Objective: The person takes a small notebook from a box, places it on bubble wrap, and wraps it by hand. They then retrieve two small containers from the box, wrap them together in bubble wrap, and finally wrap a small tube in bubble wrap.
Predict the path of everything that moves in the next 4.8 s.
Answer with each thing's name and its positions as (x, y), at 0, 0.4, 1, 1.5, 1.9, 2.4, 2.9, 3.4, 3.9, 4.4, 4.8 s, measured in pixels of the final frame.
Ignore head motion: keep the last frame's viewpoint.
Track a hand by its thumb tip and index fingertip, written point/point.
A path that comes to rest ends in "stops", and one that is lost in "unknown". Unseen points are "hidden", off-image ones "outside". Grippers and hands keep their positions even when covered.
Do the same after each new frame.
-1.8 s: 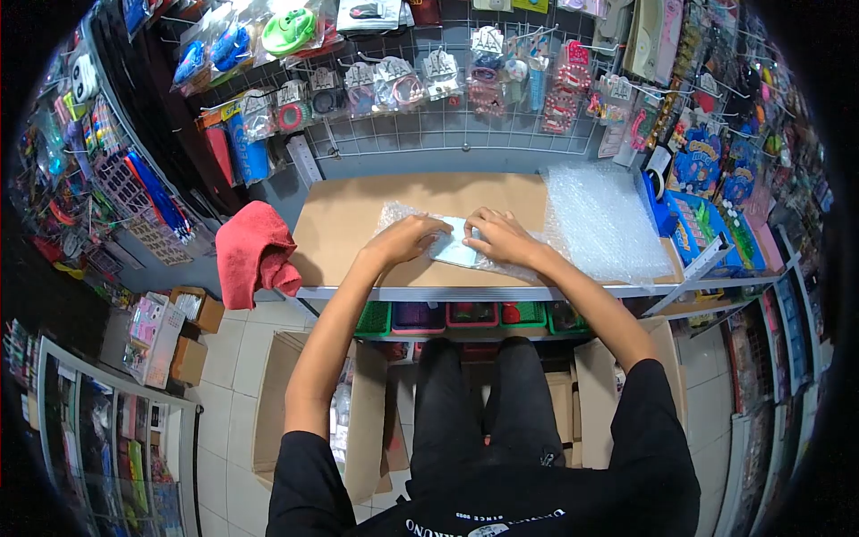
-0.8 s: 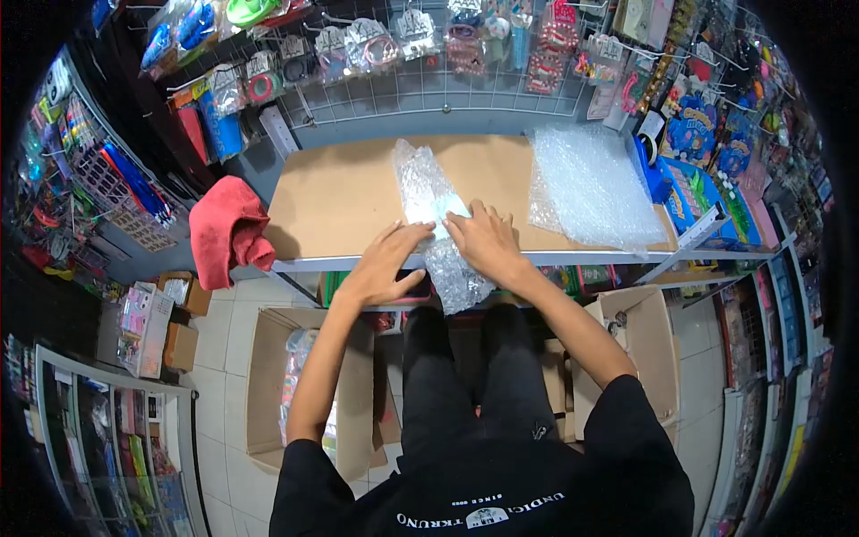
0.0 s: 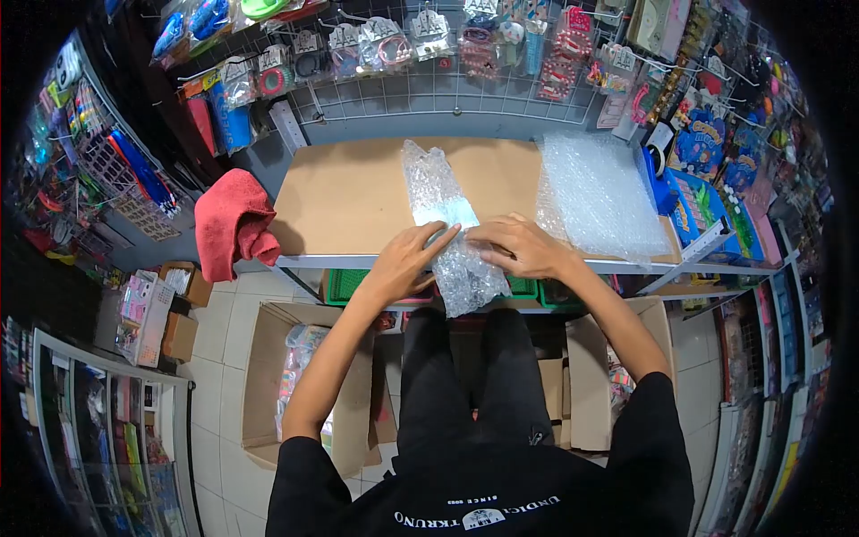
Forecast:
folded bubble wrap sheet: (450, 228) (450, 229) (444, 213) (442, 202) stops
left hand: (433, 275)/(456, 226) (429, 275)/(459, 228) (432, 258)/(451, 221) (438, 227)/(430, 224) (433, 221)/(424, 222) (429, 209)/(421, 206) (426, 207)/(421, 204) (428, 206)/(417, 199) (422, 200)/(408, 189) (431, 220)/(432, 199) (446, 249)/(437, 206)
right hand: (485, 264)/(472, 237) (505, 306)/(475, 249) (475, 233)/(468, 221) (463, 211)/(460, 209) (460, 214)/(458, 225) (454, 204)/(452, 206) (462, 188)/(453, 188) (450, 194)/(454, 193) (450, 192)/(470, 183) (451, 188)/(465, 183) (452, 189)/(456, 185)

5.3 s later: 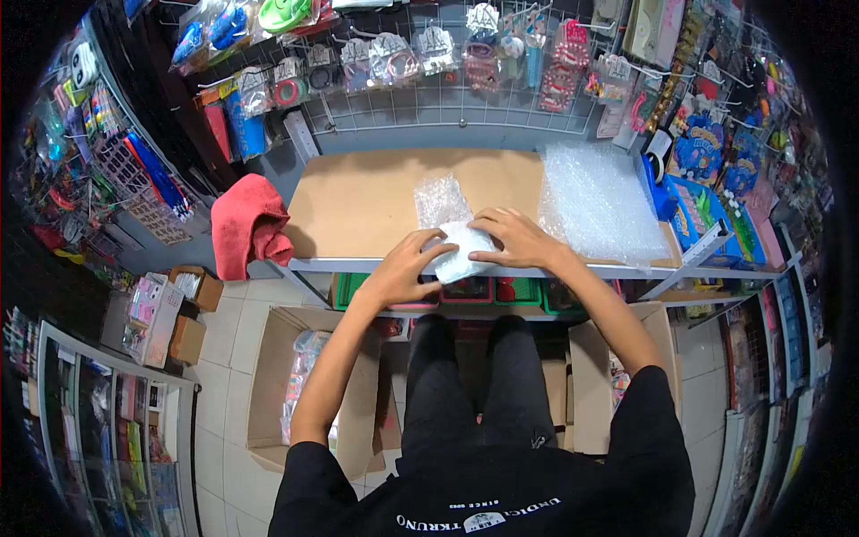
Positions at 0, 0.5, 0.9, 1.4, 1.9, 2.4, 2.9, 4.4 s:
folded bubble wrap sheet: (454, 234) (455, 233) (454, 230) (453, 230) (454, 233) (454, 235) (447, 250) (455, 251)
left hand: (444, 287)/(457, 248) (431, 278)/(452, 251) (435, 278)/(451, 252) (424, 277)/(447, 251) (424, 277)/(448, 251) (425, 271)/(440, 246) (426, 267)/(427, 251) (432, 272)/(437, 253)
right hand: (475, 249)/(472, 226) (449, 212)/(449, 200) (447, 200)/(450, 180) (456, 194)/(455, 177) (441, 205)/(451, 197) (448, 213)/(436, 200) (464, 252)/(445, 242) (489, 269)/(471, 256)

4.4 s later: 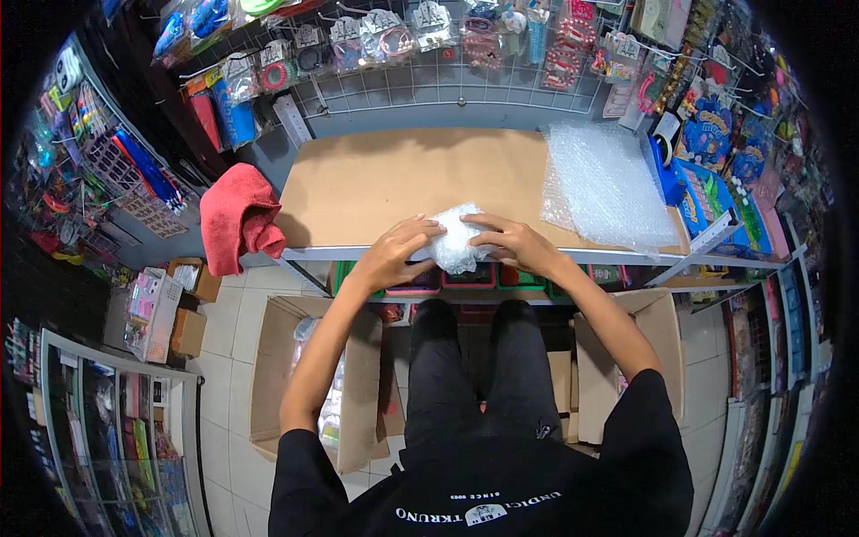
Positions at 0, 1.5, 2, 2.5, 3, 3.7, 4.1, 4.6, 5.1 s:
small pastel notebook: (456, 236) (482, 204) (472, 202) (472, 201) (473, 203) (472, 204) (470, 203) (525, 225) (528, 236)
folded bubble wrap sheet: (456, 238) (482, 203) (473, 201) (472, 200) (473, 201) (473, 203) (470, 201) (525, 224) (528, 235)
left hand: (432, 260)/(437, 239) (461, 192)/(461, 173) (455, 191)/(458, 177) (456, 191)/(459, 178) (455, 190)/(459, 180) (457, 192)/(461, 181) (455, 196)/(450, 177) (500, 243)/(498, 235) (500, 263)/(488, 273)
right hand: (492, 255)/(473, 242) (576, 195)/(573, 177) (676, 171)/(678, 176) (676, 174)/(681, 178) (677, 176)/(684, 181) (680, 184)/(677, 185) (681, 188)/(680, 192) (602, 220)/(591, 185) (539, 240)/(553, 227)

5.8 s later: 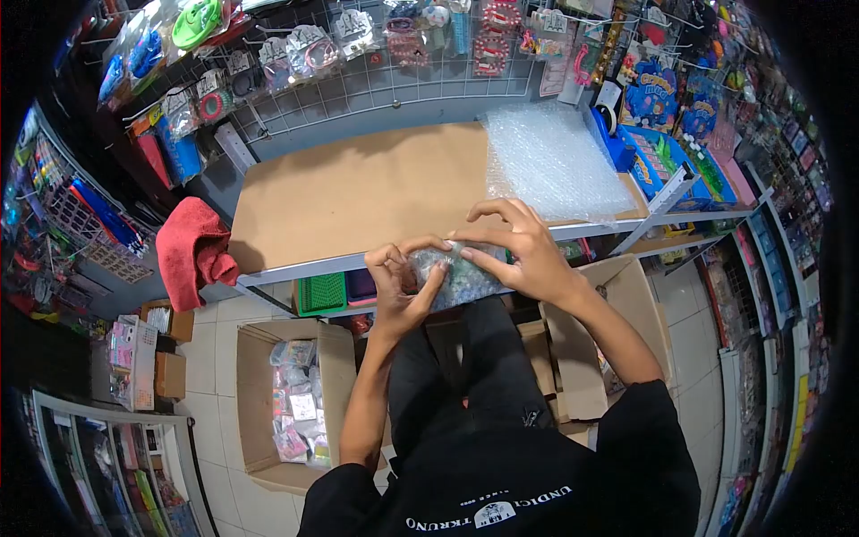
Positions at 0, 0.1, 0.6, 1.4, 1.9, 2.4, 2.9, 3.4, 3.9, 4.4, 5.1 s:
small pastel notebook: (462, 277) (462, 279) (434, 295) (279, 424) hidden hidden hidden hidden hidden hidden hidden
folded bubble wrap sheet: (462, 275) (462, 278) (434, 294) (279, 424) hidden hidden hidden hidden hidden hidden hidden
clear bubble wrap sheet: hidden hidden hidden hidden hidden (618, 438) (618, 438) (618, 438) (618, 438) (607, 443) (661, 455)
left hand: (442, 263)/(406, 256) (441, 267)/(408, 257) (394, 319)/(370, 288) (277, 428)/(276, 425) (294, 414)/(294, 418) (340, 410)/(318, 399) (420, 288)/(414, 280) (479, 202)/(470, 188) stops
right hand: (473, 258)/(465, 234) (471, 265)/(462, 241) (450, 284)/(446, 279) (432, 352)/(431, 349) (434, 364)/(431, 357) (495, 362)/(494, 355) (623, 367)/(622, 370) (628, 442)/(627, 444) (609, 422)/(600, 423) (624, 440)/(620, 444) (686, 470)/(686, 456)

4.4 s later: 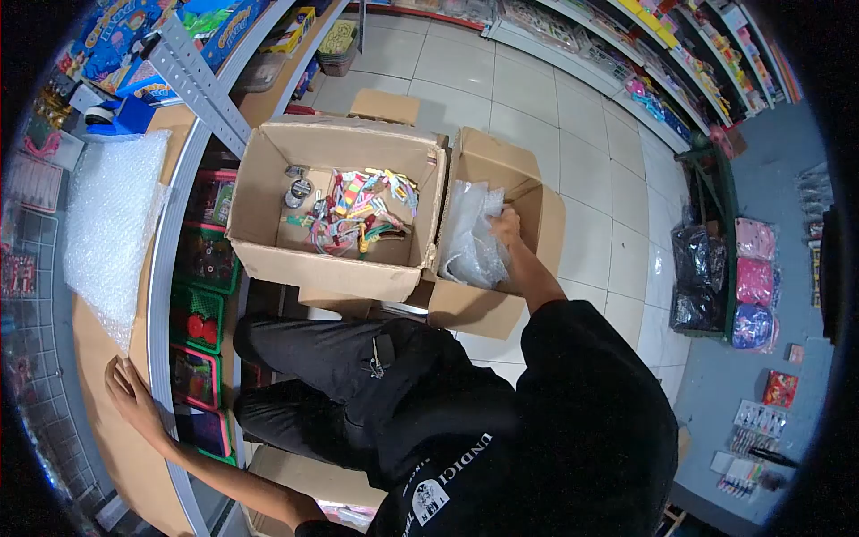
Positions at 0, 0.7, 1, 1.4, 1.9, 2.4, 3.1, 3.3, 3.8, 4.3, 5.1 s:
clear bubble wrap sheet: (481, 226) (534, 192) (534, 199) (489, 155) (307, 226) (253, 252) (111, 245) (83, 255) (117, 234) (111, 230) (109, 234)
clear bubble wrap sheet: hidden hidden hidden hidden hidden hidden (474, 240) (474, 240) (474, 240) (492, 210) (544, 207)
left hand: (123, 363)/(114, 357) (123, 364)/(114, 359) (143, 362)/(123, 357) (507, 275)/(447, 197) (278, 258)/(262, 239) (211, 292)/(155, 256) (75, 275)/(39, 256) (38, 293)/(16, 277) (88, 266)/(81, 250) (89, 271)/(77, 261) (69, 252)/(55, 251)
right hand: (488, 210)/(491, 213) (578, 178)/(560, 164) (594, 184)/(577, 162) (546, 141)/(510, 120) (362, 197)/(344, 195) (257, 169)/(254, 145) (247, 175)/(237, 130) (419, 148)/(417, 127) (516, 181)/(512, 170) (484, 224)/(489, 225) (558, 194)/(540, 189)

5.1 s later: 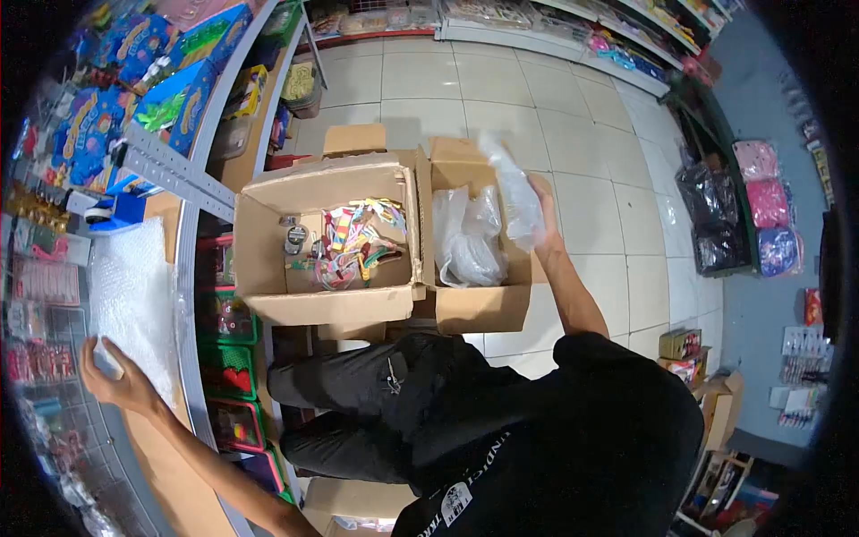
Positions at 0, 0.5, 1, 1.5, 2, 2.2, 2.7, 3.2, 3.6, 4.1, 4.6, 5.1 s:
clear bubble wrap sheet: (515, 195) (376, 238) (200, 388) (183, 479) (182, 479) (176, 464) (172, 457) (172, 446) stops
left hand: (101, 335)/(89, 336) (332, 257)/(332, 244) (185, 435)/(183, 425) (210, 515)/(222, 500) (185, 504)/(171, 504) (185, 476)/(167, 472) (182, 476)/(166, 470) stops
right hand: (530, 177)/(510, 177) (390, 218)/(368, 220) (249, 385)/(237, 370) (157, 448)/(143, 436) (163, 467)/(138, 455) (183, 471)/(156, 458) (189, 462)/(170, 447) (275, 250)/(275, 244) (373, 241)/(364, 234) (366, 250)/(359, 244) (331, 249)/(316, 238) (314, 248)/(303, 240)

